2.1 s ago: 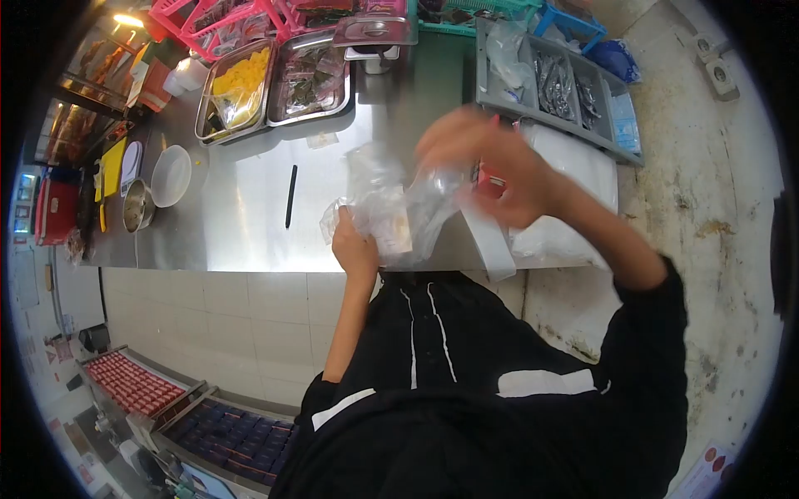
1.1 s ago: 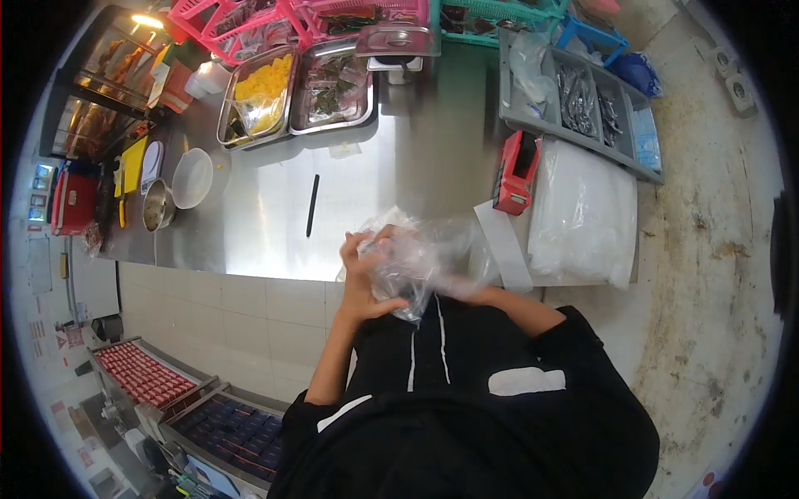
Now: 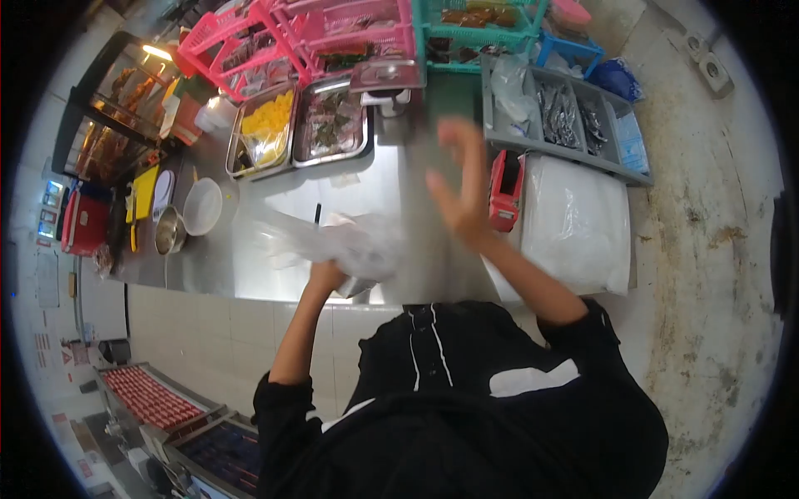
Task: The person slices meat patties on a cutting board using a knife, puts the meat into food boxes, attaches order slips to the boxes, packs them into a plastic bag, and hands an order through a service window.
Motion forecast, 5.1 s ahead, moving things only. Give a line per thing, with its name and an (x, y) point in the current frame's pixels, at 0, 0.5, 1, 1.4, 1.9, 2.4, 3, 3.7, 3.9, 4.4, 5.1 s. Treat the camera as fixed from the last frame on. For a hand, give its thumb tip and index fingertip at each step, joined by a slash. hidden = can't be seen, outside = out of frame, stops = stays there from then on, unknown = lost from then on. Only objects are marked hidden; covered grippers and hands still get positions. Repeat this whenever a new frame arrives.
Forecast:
clear plastic carrier bag: (343, 243) (400, 115) (363, 239) (381, 219) (396, 228) (391, 247) (388, 203) (373, 194) (360, 191) (337, 214) (331, 213)
white and orange food box: (362, 253) (423, 189) (385, 250) (390, 234) (372, 226) stops
thin white zip tie: hidden hidden hidden hidden hidden hidden (421, 232) (393, 228) (385, 227) (365, 224) (360, 227)
left hand: (353, 243)/(345, 246) (367, 144)/(367, 138) (360, 246)/(357, 230) (379, 244)/(375, 231) (376, 251)/(374, 234) (360, 253)/(371, 240) (368, 229)/(363, 224) (369, 220)/(362, 227) (363, 222)/(355, 228) (358, 228)/(357, 225) (359, 227)/(356, 222)
right hand: (415, 194)/(436, 141) (445, 213)/(454, 160) (499, 131)/(496, 132) (504, 119)/(505, 120) (502, 120)/(508, 125) (517, 129)/(513, 126) (430, 243)/(430, 236) (375, 228)/(376, 230) (371, 230)/(375, 233) (371, 216)/(370, 220) (366, 225)/(366, 231)

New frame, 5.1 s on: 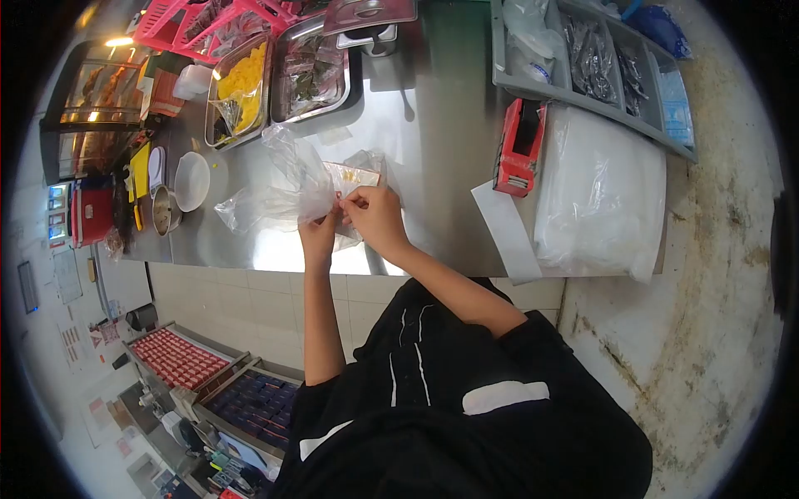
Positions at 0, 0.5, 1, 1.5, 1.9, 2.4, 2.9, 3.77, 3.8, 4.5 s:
clear plastic carrier bag: (303, 190) (344, 199) (362, 184) (276, 482) outside outside hidden hidden hidden hidden
white and orange food box: (350, 190) (346, 199) (338, 209) (314, 490) outside outside hidden hidden hidden hidden
white paper slip: (506, 231) (506, 231) (506, 231) (506, 231) (506, 231) (506, 231) (506, 231) (519, 214) (518, 217) (211, 368)
left hand: (338, 201)/(336, 194) (351, 214)/(341, 200) (336, 215)/(332, 209) outside outside outside outside (292, 306)/(289, 293) (288, 314)/(285, 302) (219, 363)/(223, 351)
right hand: (343, 202)/(345, 208) (351, 194)/(352, 178) (343, 221)/(331, 207) (294, 477)/(303, 471) outside outside outside (529, 243)/(536, 250) (528, 247)/(535, 253) (212, 367)/(201, 363)

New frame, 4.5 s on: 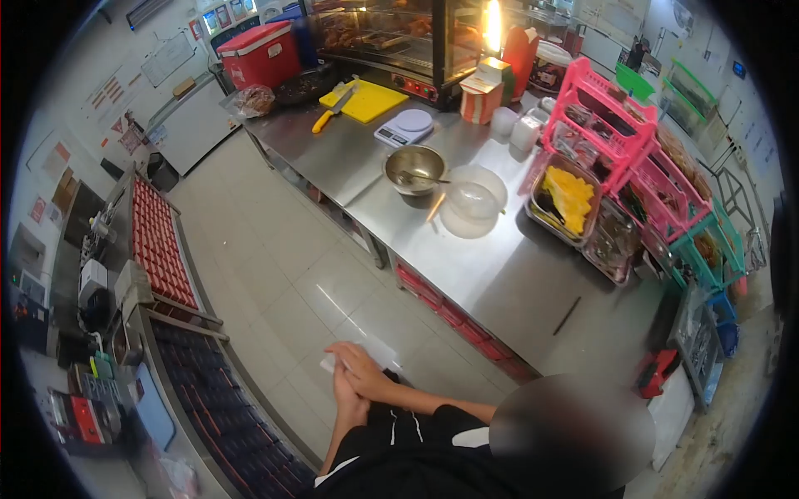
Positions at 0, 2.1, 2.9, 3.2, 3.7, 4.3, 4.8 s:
white paper slip: (330, 363) (285, 119) (266, 168) (238, 170) (214, 156) (174, 209) (177, 222)
translucent plastic bowl: (474, 198) (474, 198) (428, 124) (414, 113) (290, 71) hidden hidden
clear bag of brown meat pieces: (251, 101) (251, 101) (251, 101) (251, 101) (251, 101) (223, 101) (215, 161)
left hand: (353, 370)/(355, 357) (287, 113)/(290, 114) (268, 168)/(267, 165) (240, 175)/(237, 172) (214, 156)/(214, 155) (173, 213)/(173, 214) (174, 227)/(175, 232)
right hand: (347, 368)/(334, 350) outside (444, 147)/(439, 153) (434, 133)/(431, 139) (241, 114)/(241, 97) (211, 114)/(213, 120) (196, 142)/(200, 147)

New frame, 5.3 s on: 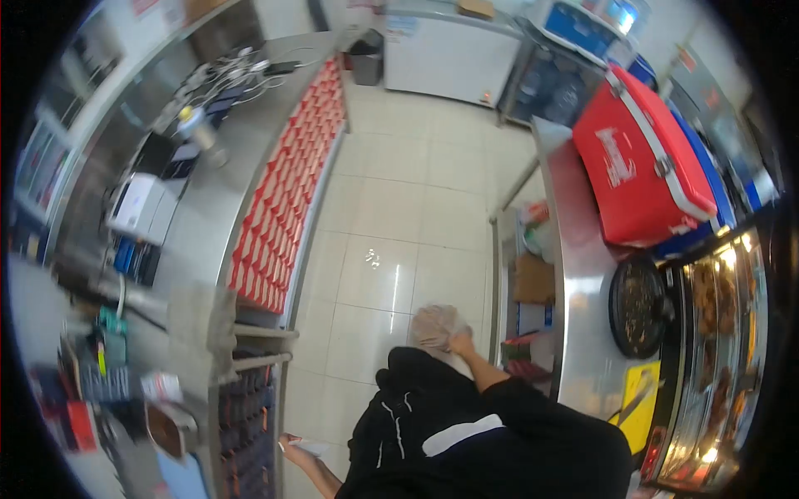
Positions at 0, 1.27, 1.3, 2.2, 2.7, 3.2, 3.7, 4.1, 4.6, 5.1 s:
white paper slip: (307, 447) (438, 39) (448, 36) hidden hidden hidden hidden (599, 95) (552, 62) (461, 29)
clear bag of brown meat pieces: (437, 329) (493, 99) (498, 97) (602, 129) (639, 142) hidden hidden hidden hidden hidden
left hand: (276, 434)/(293, 441) (441, 35)/(441, 42) (449, 30)/(450, 38) (554, 82)/(552, 84) (618, 89)/(617, 92) (600, 96)/(599, 99) (619, 126)/(617, 130) (595, 91)/(598, 92) (550, 57)/(545, 60) (460, 21)/(450, 26)
right hand: (441, 342)/(451, 345) (507, 109)/(506, 115) (510, 107)/(508, 113) (612, 130)/(610, 134) (636, 135)/(636, 140) (626, 131)/(626, 133) (627, 165)/(626, 165) (589, 106)/(587, 108) (556, 62)/(547, 63) (460, 32)/(458, 36)

